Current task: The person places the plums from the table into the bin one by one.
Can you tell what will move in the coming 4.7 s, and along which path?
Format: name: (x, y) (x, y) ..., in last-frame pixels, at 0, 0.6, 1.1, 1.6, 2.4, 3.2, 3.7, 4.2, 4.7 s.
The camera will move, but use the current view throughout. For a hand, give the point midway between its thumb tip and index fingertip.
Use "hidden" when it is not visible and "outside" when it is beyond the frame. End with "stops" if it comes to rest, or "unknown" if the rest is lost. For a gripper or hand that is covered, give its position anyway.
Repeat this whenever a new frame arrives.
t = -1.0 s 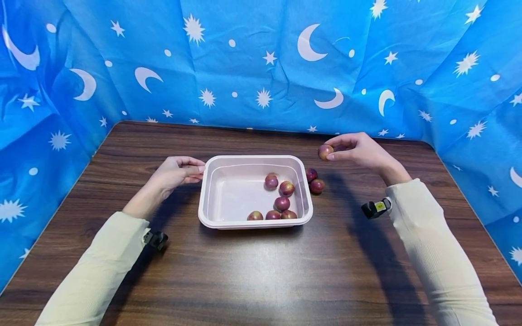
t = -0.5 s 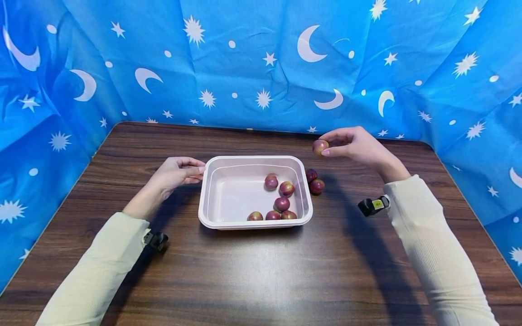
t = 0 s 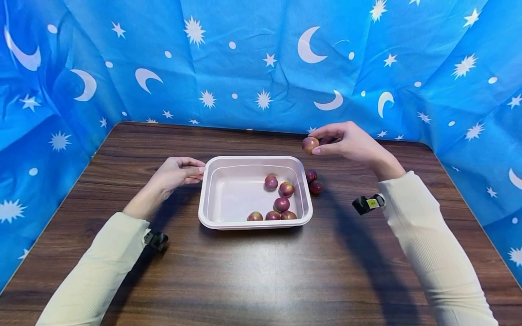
red-yellow plum: (310, 145) (295, 154) (285, 161) (252, 202) stops
right hand: (308, 144) (292, 150) (282, 158) (275, 164) (284, 161) (305, 158) (317, 160) (322, 167) (322, 177)

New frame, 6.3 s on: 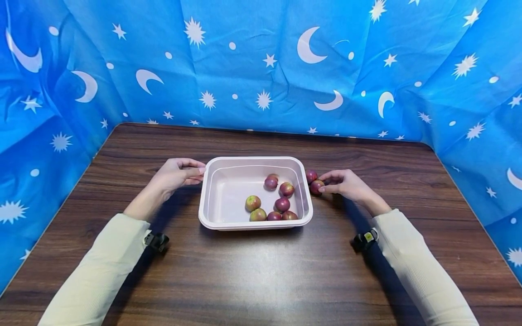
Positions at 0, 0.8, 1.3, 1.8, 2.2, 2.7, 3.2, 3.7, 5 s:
dark red plum: (317, 187) (320, 189) (323, 187) (325, 185) (327, 178) (327, 170) (327, 164) (325, 159) (313, 148)
right hand: (317, 186) (320, 186) (322, 185) (324, 182) (326, 176) (325, 169) (326, 163) (324, 157) (312, 146)

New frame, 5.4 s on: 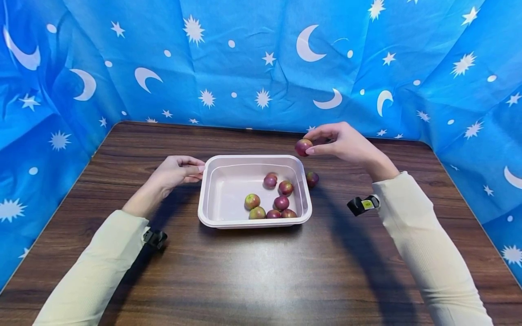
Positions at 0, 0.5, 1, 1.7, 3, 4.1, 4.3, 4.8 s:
dark red plum: (303, 148) (293, 152) (285, 156) (275, 164) (263, 206) stops
right hand: (302, 146) (292, 150) (283, 154) (272, 162) (286, 158) (309, 159) (312, 162) (312, 170)

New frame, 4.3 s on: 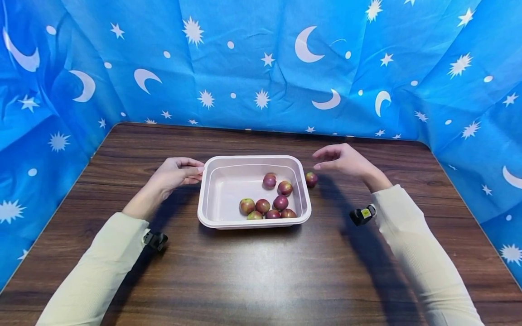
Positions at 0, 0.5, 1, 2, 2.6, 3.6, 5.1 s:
purple and yellow-green plum: (311, 179) (311, 179) (311, 179) (313, 180) (317, 171) (316, 155) (283, 157)
right hand: (311, 162) (311, 170) (309, 177) (312, 178) (315, 170) (313, 153) (281, 156)

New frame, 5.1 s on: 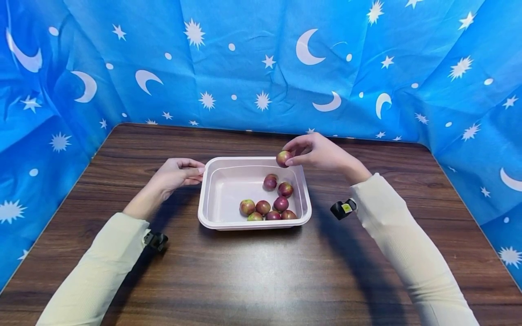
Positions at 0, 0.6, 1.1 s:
purple and yellow-green plum: (284, 158) (281, 168) (269, 182)
right hand: (282, 158) (277, 168) (281, 169)

